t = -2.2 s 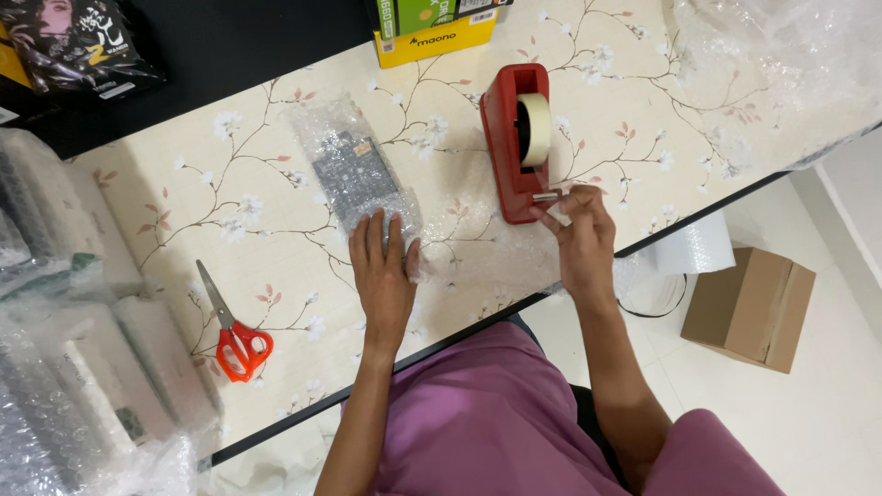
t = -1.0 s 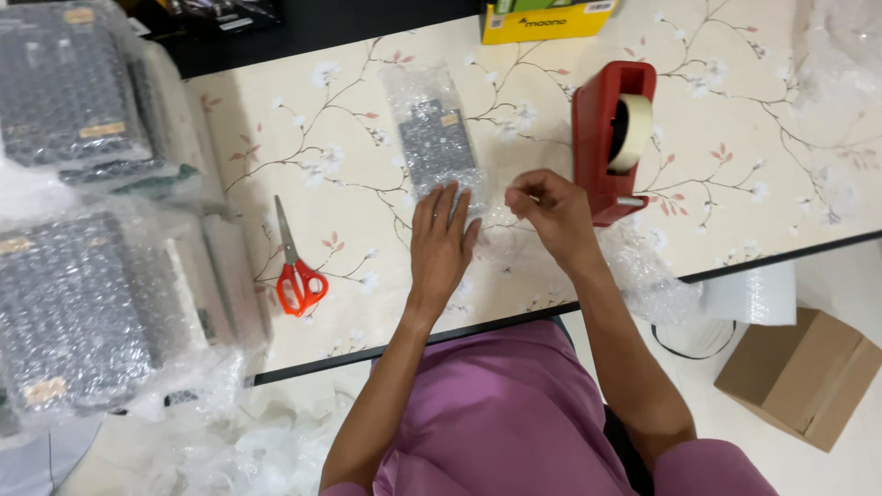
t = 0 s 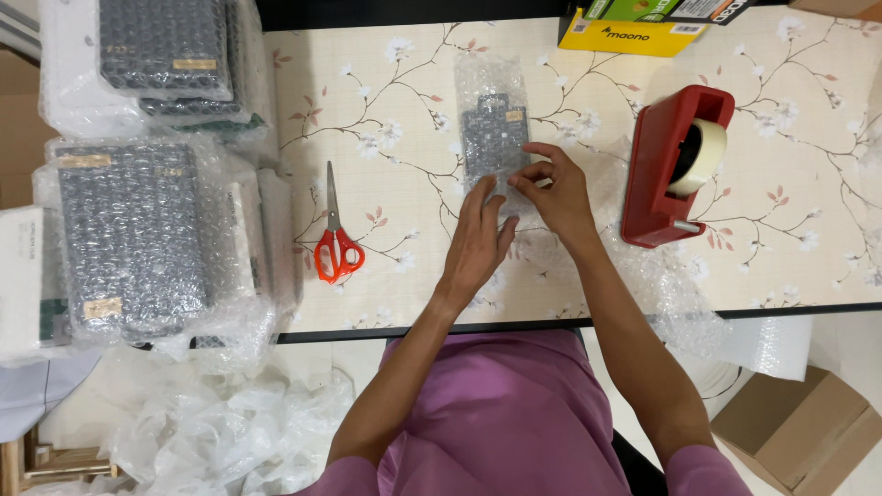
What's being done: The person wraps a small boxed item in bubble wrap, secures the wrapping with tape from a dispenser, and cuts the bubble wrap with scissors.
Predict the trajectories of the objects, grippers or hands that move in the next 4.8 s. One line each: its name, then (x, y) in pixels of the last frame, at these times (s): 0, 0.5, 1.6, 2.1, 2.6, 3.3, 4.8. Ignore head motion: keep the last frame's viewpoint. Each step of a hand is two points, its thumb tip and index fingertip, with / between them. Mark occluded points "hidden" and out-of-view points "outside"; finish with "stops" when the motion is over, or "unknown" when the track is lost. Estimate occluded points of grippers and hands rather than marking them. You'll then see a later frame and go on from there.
small dark box in bubble wrap: (495, 141) (494, 141) (494, 142) (494, 143) (491, 142) (502, 150) (459, 186)
left hand: (517, 217)/(506, 192) (516, 217)/(509, 185) (517, 220)/(513, 186) (516, 221)/(514, 187) (520, 226)/(522, 186) (475, 195)/(461, 166) (463, 241)/(454, 215)
right hand: (509, 182)/(522, 149) (514, 175)/(519, 151) (507, 172)/(503, 161) (500, 163)/(500, 153) (496, 159)/(510, 146) (517, 141)/(527, 134) (486, 230)/(495, 224)

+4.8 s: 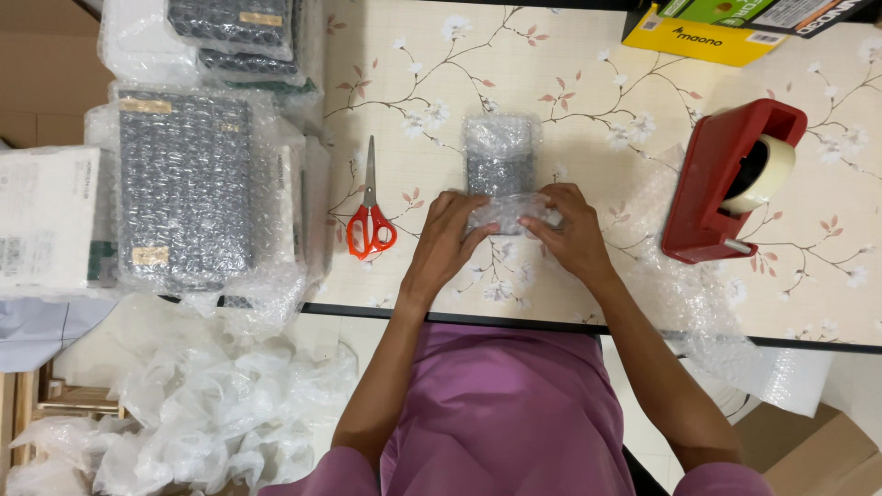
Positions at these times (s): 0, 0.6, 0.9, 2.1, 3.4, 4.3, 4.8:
small dark box in bubble wrap: (500, 174) (502, 168) (502, 165) (547, 154) (547, 156) (540, 153) (540, 153)
left hand: (497, 231)/(492, 203) (497, 207)/(495, 195) (523, 227)/(514, 204) (553, 219)/(548, 194) (555, 220)/(549, 194) (556, 216)/(549, 187) (553, 216)/(546, 180)
right hand: (521, 222)/(531, 217) (517, 206)/(518, 198) (532, 204)/(525, 197) (757, 221)/(741, 226) (698, 261)/(694, 279) (582, 161)/(596, 131) (545, 186)/(555, 160)

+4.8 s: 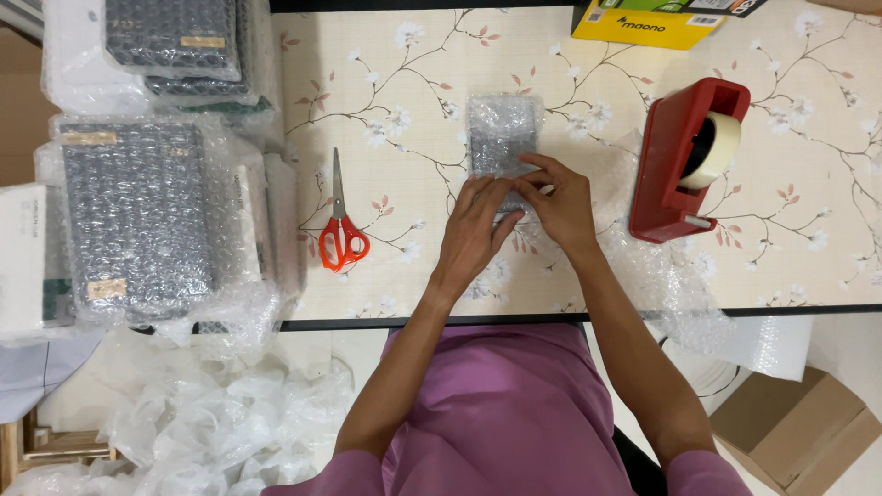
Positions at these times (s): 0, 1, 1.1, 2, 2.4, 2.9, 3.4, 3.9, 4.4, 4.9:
left hand: (522, 211)/(512, 177) (517, 210)/(513, 173) (518, 210)/(512, 174) (516, 210)/(494, 164) (516, 209)/(499, 166) (521, 206)/(513, 177) (520, 207)/(518, 184) (521, 206)/(519, 183) (477, 211)/(492, 180) (473, 178)/(445, 155)
right hand: (513, 183)/(519, 157) (524, 174)/(530, 145) (523, 157)/(528, 131) (522, 161)/(532, 134) (518, 158)/(527, 133) (514, 164)/(520, 139) (514, 163)/(517, 139) (511, 163)/(516, 153) (559, 154)/(562, 144) (543, 168)/(532, 139)

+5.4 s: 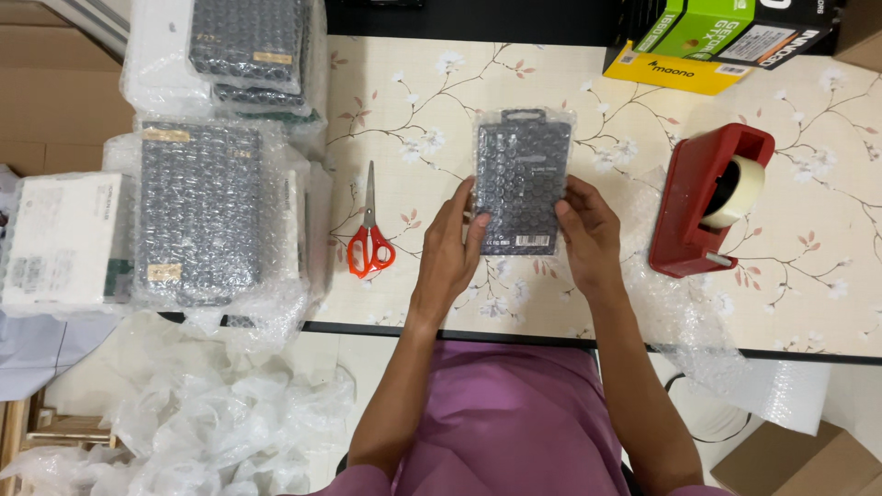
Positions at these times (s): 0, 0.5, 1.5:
small dark box in bubble wrap: (521, 183) (517, 199) (187, 183)
left hand: (485, 216)/(462, 178) (473, 225)/(462, 194) (281, 286)/(76, 238)
right hand: (561, 206)/(563, 180) (547, 226)/(554, 195) (283, 220)/(285, 139)

